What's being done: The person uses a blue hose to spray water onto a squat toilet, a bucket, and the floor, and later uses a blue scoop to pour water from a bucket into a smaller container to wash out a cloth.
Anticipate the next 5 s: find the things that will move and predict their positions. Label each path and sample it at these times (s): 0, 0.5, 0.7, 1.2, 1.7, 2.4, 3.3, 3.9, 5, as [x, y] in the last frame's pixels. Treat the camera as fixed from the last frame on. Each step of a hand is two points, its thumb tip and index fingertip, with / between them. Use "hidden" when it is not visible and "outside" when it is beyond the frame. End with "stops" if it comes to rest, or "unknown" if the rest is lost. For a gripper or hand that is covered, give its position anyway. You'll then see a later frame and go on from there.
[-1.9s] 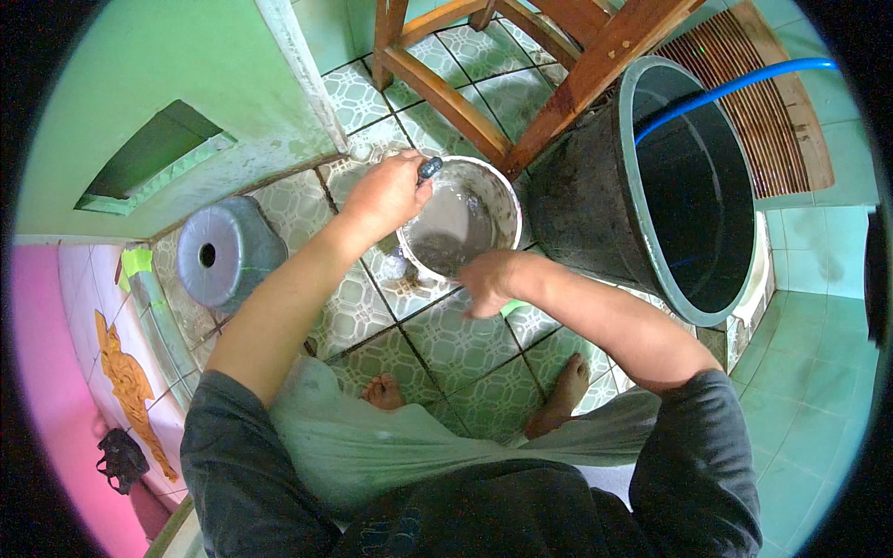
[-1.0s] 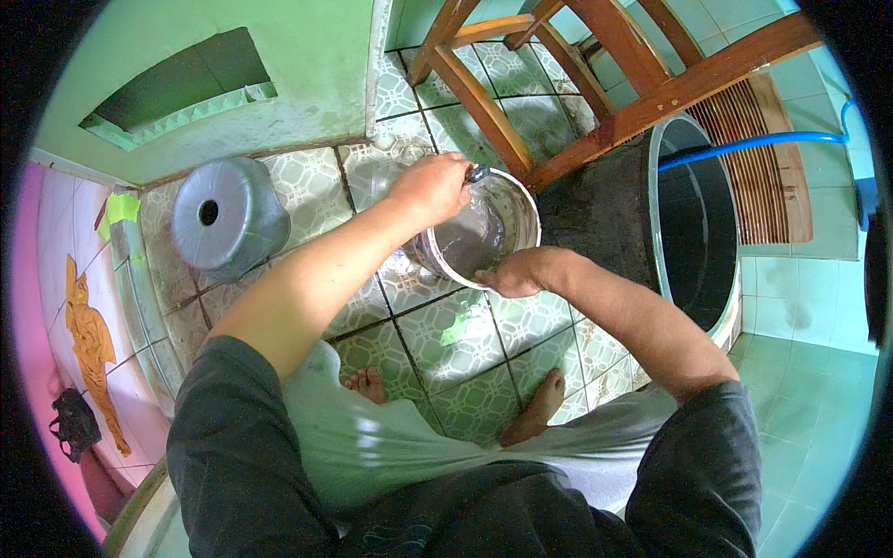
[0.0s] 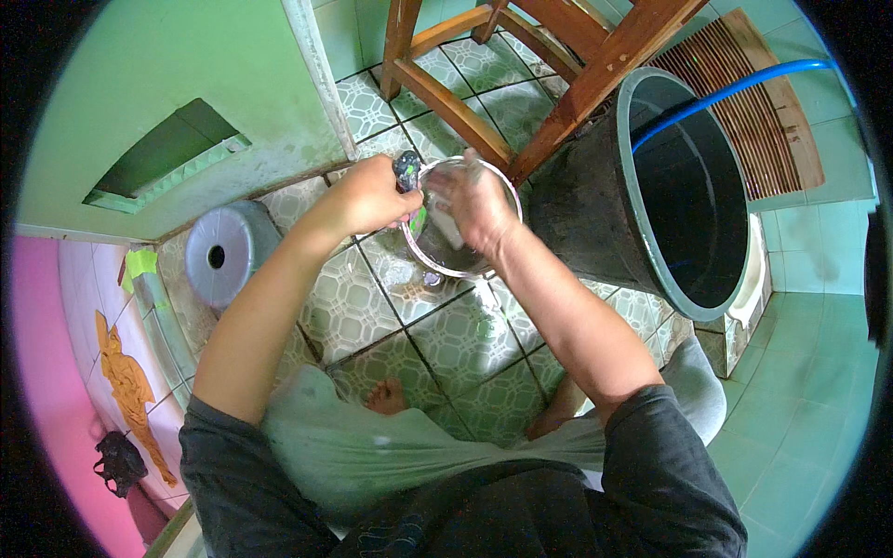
small hand tool with dark patterned handle: [409, 179] [408, 179] [388, 182] [399, 178] [393, 176] [404, 166] [425, 176] stops
left hand: [418, 197]/[404, 206] [417, 197]/[408, 198] [399, 197]/[389, 199] [405, 193]/[399, 195] [408, 193]/[393, 195] [417, 175]/[410, 163] [423, 186]/[417, 181] [419, 189]/[409, 186] [428, 189]/[413, 185]
right hand: [470, 149]/[429, 167] [463, 183]/[448, 179] [443, 162]/[428, 162] [420, 162]/[407, 164] [439, 139]/[412, 159] [415, 206]/[404, 214] [464, 229]/[465, 199] [421, 264]/[431, 268] [465, 259]/[471, 259]

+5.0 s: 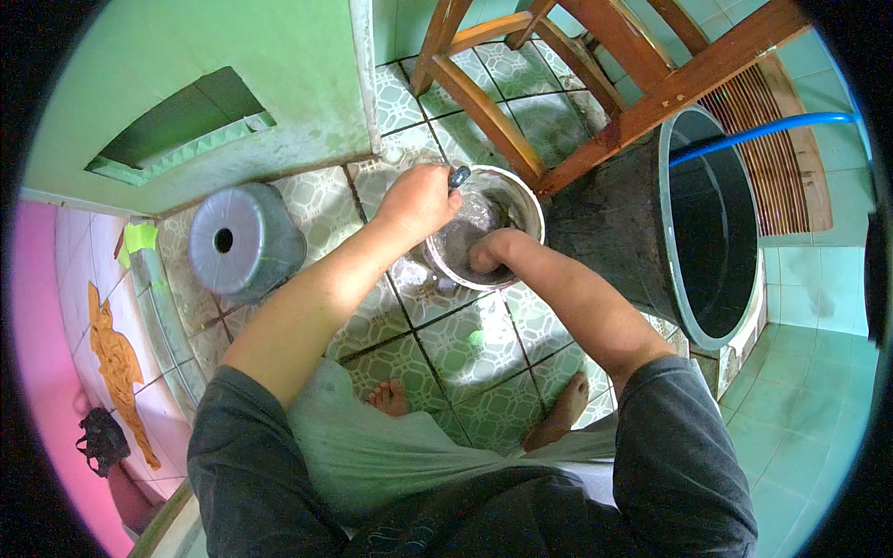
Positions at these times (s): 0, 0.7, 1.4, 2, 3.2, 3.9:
small hand tool with dark patterned handle: [456, 180] [457, 180] [453, 181] [463, 182] [490, 228] [489, 224]
left hand: [461, 195]/[445, 188] [462, 195]/[449, 186] [455, 195]/[441, 187] [459, 199]/[448, 194] [440, 182]/[433, 167] [435, 199]/[440, 192]
right hand: [481, 266]/[485, 267] [461, 280]/[464, 276] [466, 273]/[467, 270] [442, 294]/[451, 282] [498, 236]/[512, 226] [494, 229]/[504, 236]

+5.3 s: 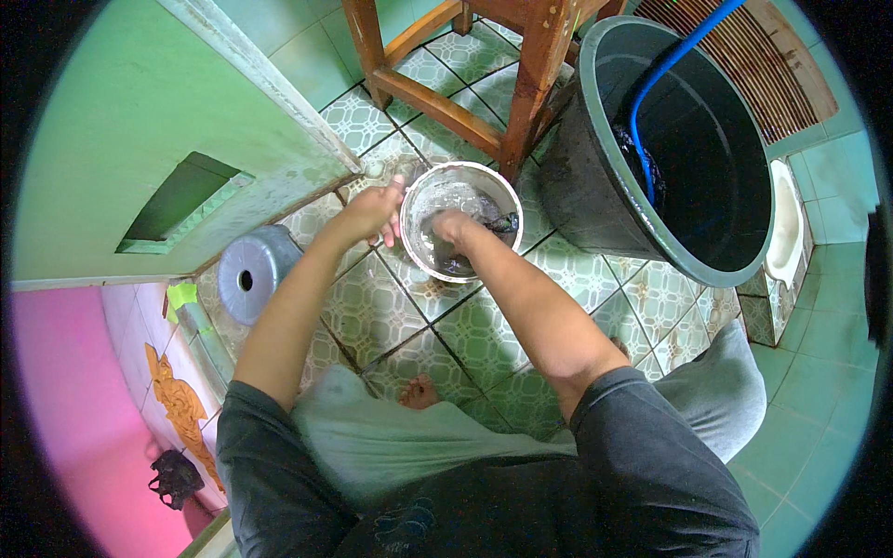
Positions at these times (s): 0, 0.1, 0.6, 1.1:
left hand: [407, 187]/[402, 205] [382, 183]/[389, 208] [392, 201]/[396, 223] [383, 209]/[387, 231]
right hand: [429, 228]/[424, 229] [409, 216]/[398, 220] [389, 189]/[371, 214] [418, 148]/[396, 164]

